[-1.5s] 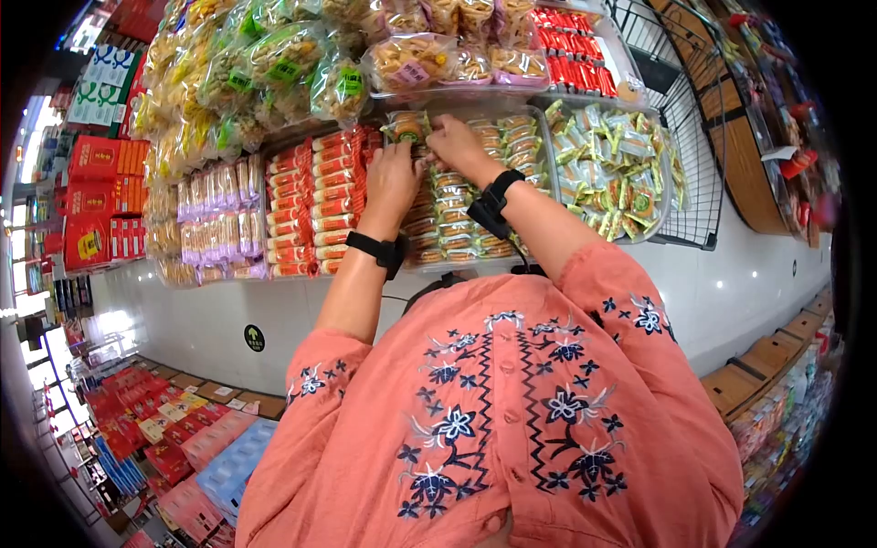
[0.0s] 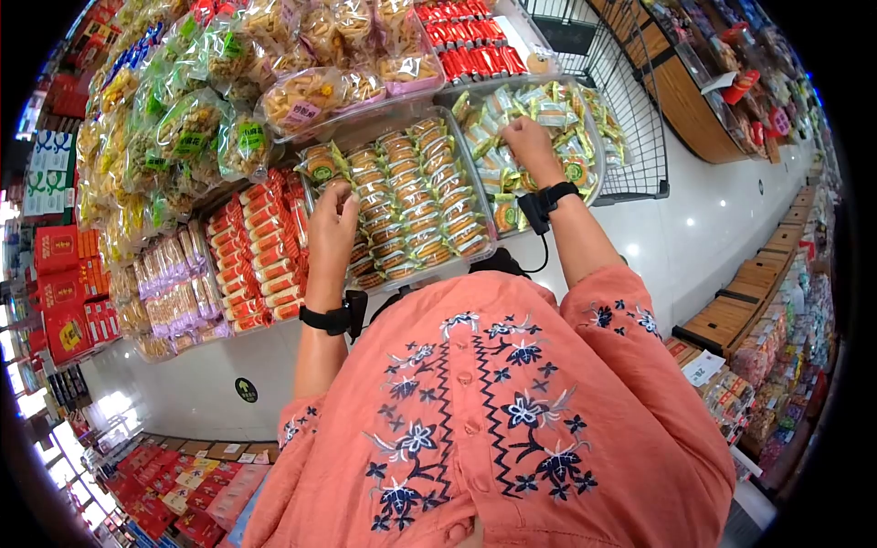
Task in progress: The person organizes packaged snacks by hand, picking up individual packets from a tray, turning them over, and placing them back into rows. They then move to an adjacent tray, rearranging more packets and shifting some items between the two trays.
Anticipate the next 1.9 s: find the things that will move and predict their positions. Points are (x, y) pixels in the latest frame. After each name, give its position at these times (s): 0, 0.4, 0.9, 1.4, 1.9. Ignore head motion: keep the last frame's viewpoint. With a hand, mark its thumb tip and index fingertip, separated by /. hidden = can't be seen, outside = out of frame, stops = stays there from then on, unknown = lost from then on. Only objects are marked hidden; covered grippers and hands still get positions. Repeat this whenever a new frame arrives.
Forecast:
green-edged wrapped round pastry: hidden (510, 131) (453, 145) (368, 194) (337, 196)
left hand: (354, 198)/(348, 191) (355, 205)/(349, 198) (408, 202)/(393, 171) (367, 204)/(376, 199) (330, 207)/(347, 198)
right hand: (503, 129)/(509, 135) (508, 125)/(516, 129) (482, 141)/(476, 149) (394, 170)/(394, 184) (357, 196)/(359, 197)

